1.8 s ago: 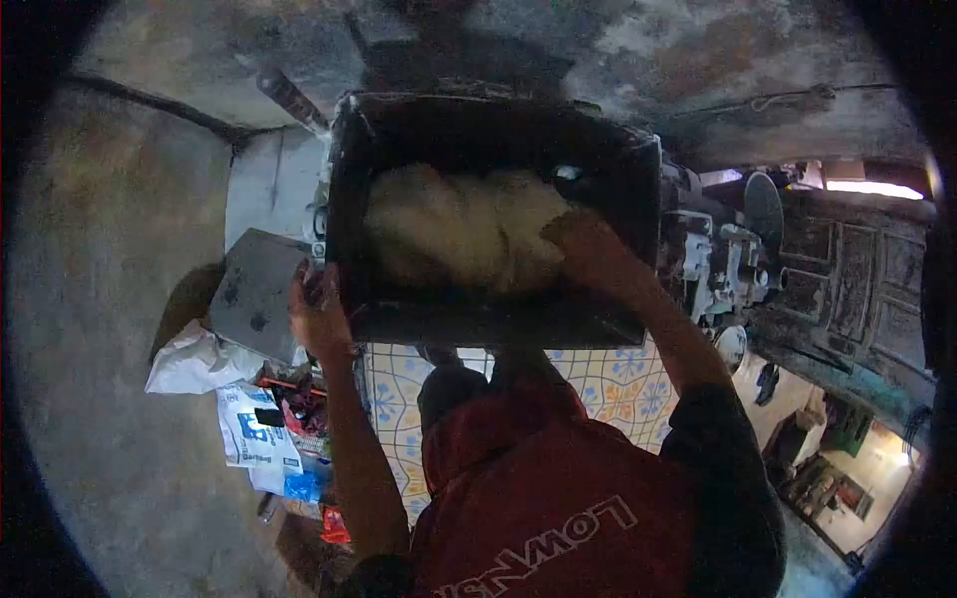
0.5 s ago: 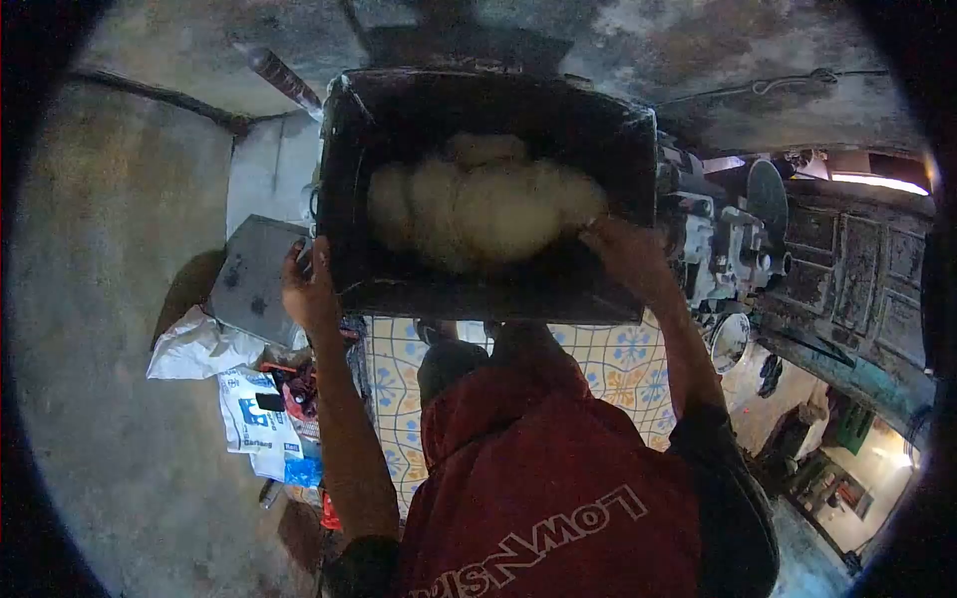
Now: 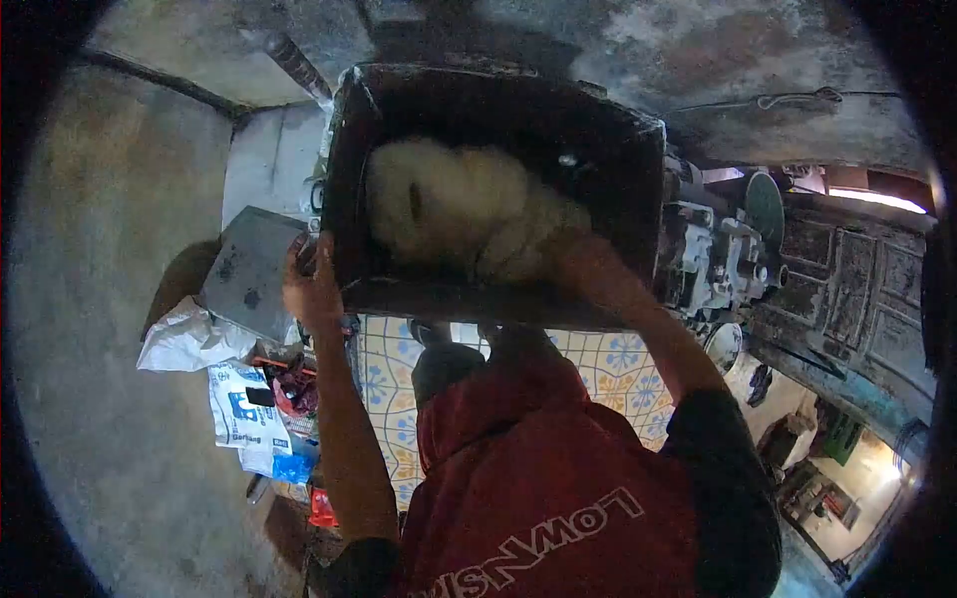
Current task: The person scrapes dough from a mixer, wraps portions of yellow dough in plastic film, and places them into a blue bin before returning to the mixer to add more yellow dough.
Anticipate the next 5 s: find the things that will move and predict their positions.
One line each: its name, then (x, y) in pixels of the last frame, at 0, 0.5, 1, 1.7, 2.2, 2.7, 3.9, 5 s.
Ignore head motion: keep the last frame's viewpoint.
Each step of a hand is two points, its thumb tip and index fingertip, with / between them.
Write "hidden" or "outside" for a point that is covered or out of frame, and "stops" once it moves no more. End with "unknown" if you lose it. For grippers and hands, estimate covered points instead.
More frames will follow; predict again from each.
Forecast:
large pale dough mass: (471, 209) (466, 209) (488, 205) (461, 202) (474, 202) (466, 208) (478, 209) (453, 218)
right hand: (548, 261)/(542, 245) (532, 212)/(518, 200) (637, 213)/(641, 186) (542, 190)/(544, 181) (584, 215)/(586, 203) (559, 239)/(562, 230) (580, 226)/(581, 211) (550, 246)/(535, 226)

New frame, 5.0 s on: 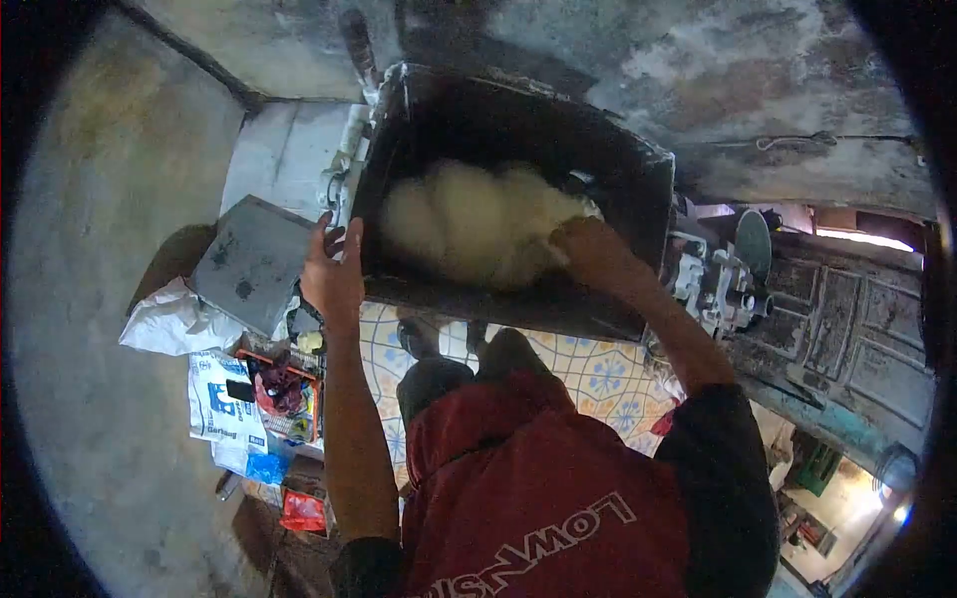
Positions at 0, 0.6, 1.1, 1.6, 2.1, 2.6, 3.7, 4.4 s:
large pale dough mass: (481, 221) (514, 223) (514, 223) hidden hidden hidden hidden hidden
left hand: (357, 225)/(329, 218) (349, 227)/(325, 224) (400, 438)/(394, 437) (473, 509)/(482, 505) (543, 532)/(548, 525) (548, 529)/(554, 522) (535, 528)/(537, 526) (517, 516)/(519, 519)
right hand: (568, 257)/(554, 238) (673, 263)/(676, 261) (657, 273)/(656, 263) (479, 405)/(479, 395) (467, 448)/(464, 440) (401, 459)/(393, 452) (439, 510)/(425, 509) (419, 512)/(411, 519)

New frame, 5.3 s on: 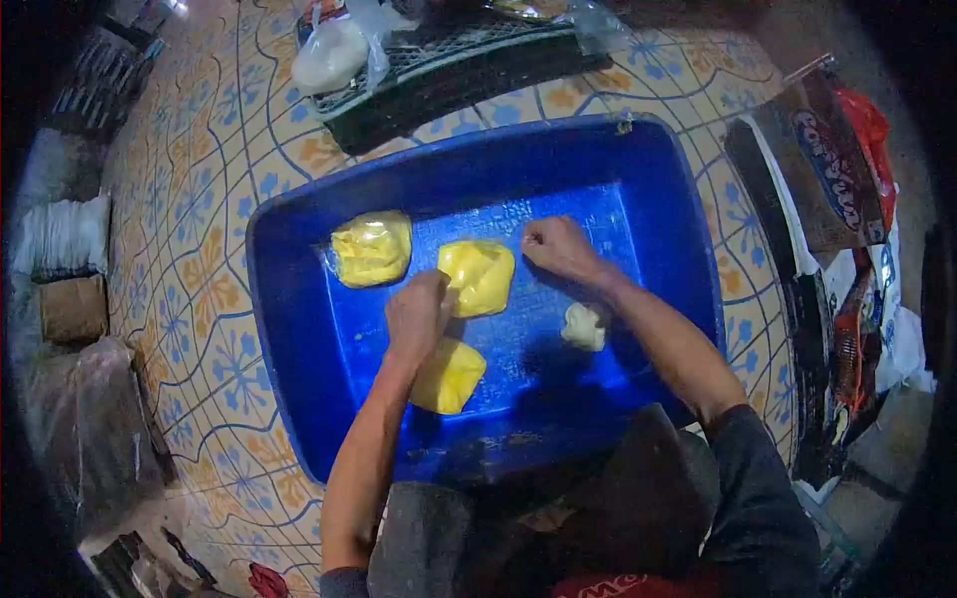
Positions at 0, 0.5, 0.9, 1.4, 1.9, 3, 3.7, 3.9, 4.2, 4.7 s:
yellow dough block: (477, 277) (479, 278) (514, 262) (509, 265) (507, 262) (508, 264) (516, 265) (534, 276) stops
clear plastic film: (477, 274) (475, 281) (506, 265) (509, 265) (506, 263) (499, 271) (515, 277) (528, 290) (536, 285) (540, 283)
left hand: (453, 295)/(441, 287) (432, 336)/(432, 331) (448, 306)/(442, 286) (483, 259)/(487, 246) (479, 265)/(470, 254) (485, 313)/(483, 312) (494, 308)/(497, 287) (500, 287)/(498, 269) (512, 295)/(511, 289) (514, 276)/(496, 254)
right hand: (525, 245)/(523, 241) (508, 227)/(508, 222) (567, 226)/(565, 205) (519, 270)/(517, 246) (529, 290)/(515, 266) (539, 273)/(538, 246) (529, 313)/(539, 306) (560, 310)/(569, 304) (547, 304)/(559, 293) (589, 292)/(599, 281)

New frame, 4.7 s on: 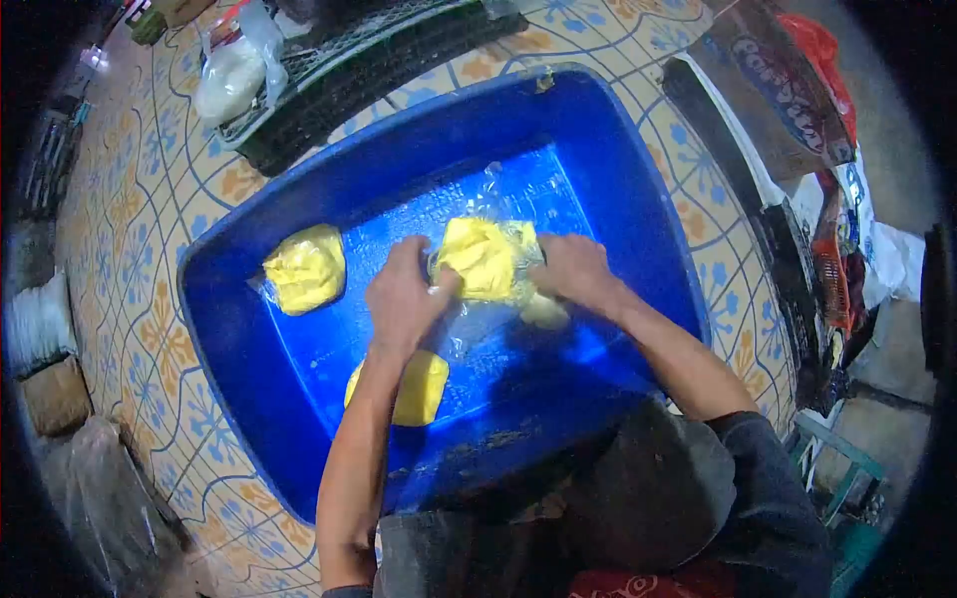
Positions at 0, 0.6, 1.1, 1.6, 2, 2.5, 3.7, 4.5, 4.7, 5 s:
yellow dough block: (481, 257) (466, 240) (473, 228) (478, 224) (487, 201) stops
yellow dough block: (407, 387) (407, 387) (407, 387) (407, 387) (407, 387) (400, 385) (393, 359) (416, 359) (416, 352) (396, 351)
small pale dough lump: (544, 309) (544, 309) (544, 309) (544, 309) (544, 309) (539, 304) (563, 288) stops
clear plastic film: (484, 269) (457, 239) (461, 229) (469, 232) (474, 217) (467, 223) stops
clear plastic film: (407, 387) (407, 387) (407, 387) (407, 387) (407, 387) (400, 385) (393, 359) (416, 356) (415, 343) (395, 342)
left hand: (451, 269)/(428, 248) (368, 265)/(359, 276) (357, 269)/(377, 287) (395, 299)/(394, 305) (399, 325)/(395, 323) (376, 376)/(349, 336) (358, 351)/(349, 329) (401, 337)/(401, 320) (388, 310)/(382, 307) (339, 315)/(339, 320)
right hand: (539, 268)/(549, 253) (540, 206)/(542, 215) (549, 170)/(554, 184) (551, 209)/(559, 210) (545, 140)/(550, 139) (551, 310)/(545, 291) (429, 369)/(423, 366) (446, 367)/(461, 351) (441, 317)/(453, 312) (415, 324)/(410, 300)

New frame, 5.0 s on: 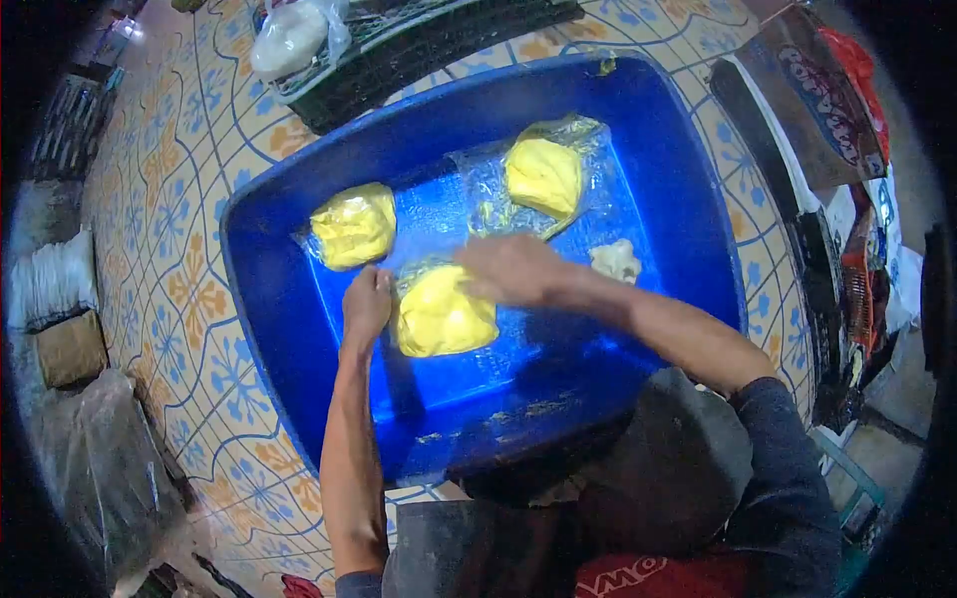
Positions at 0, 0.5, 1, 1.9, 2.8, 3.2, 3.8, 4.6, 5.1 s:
yellow dough block: (444, 311) (444, 315) (454, 314) (441, 316) (452, 315) (448, 317) (450, 318) (501, 340) (501, 340)
clear plastic film: (444, 302) (455, 308) (466, 305) (445, 312) (455, 317) (450, 311) (455, 308) (483, 331) (476, 339)
left hand: (385, 273)/(384, 279) (397, 302)/(387, 270) (451, 295)/(433, 274) (402, 272)/(392, 278) (397, 311)/(406, 284) (387, 250)/(383, 257) (402, 280)/(401, 289) (353, 259)/(334, 237) (356, 275)/(348, 273)
right hand: (469, 282)/(466, 258) (533, 289)/(529, 283) (489, 221)/(495, 217) (487, 355)/(471, 347) (543, 292)/(541, 286) (518, 293)/(517, 290) (540, 348)/(511, 308) (486, 253)/(488, 238) (360, 215)/(365, 210)

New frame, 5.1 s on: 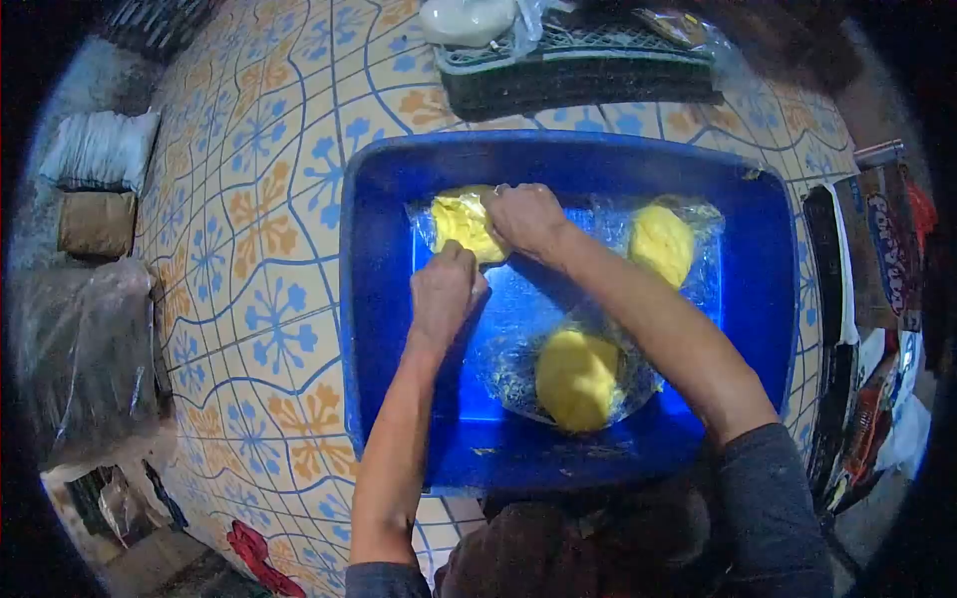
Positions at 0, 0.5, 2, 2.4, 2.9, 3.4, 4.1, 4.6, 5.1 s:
yellow dough block: (470, 224) (471, 233) (465, 269) (503, 270) (505, 271) (510, 259) (520, 252) stops
clear plastic film: (464, 224) (468, 246) (458, 284) (494, 278) (493, 278) (502, 267) (518, 257) stops
left hand: (473, 273)/(466, 268) (466, 320)/(459, 305) (479, 349)/(468, 338) (443, 344)/(438, 342) (466, 340)/(461, 323) (455, 324)/(453, 324) (465, 363)/(459, 339) (507, 388)/(506, 357) (514, 389)/(512, 357)
right hand: (499, 218)/(503, 214) (521, 228)/(524, 221) (510, 250)/(515, 241) (591, 246)/(600, 241) (549, 246)/(528, 221) (564, 204)/(571, 207) (688, 252)/(695, 237) (677, 273)/(676, 264) (706, 270)/(697, 270)

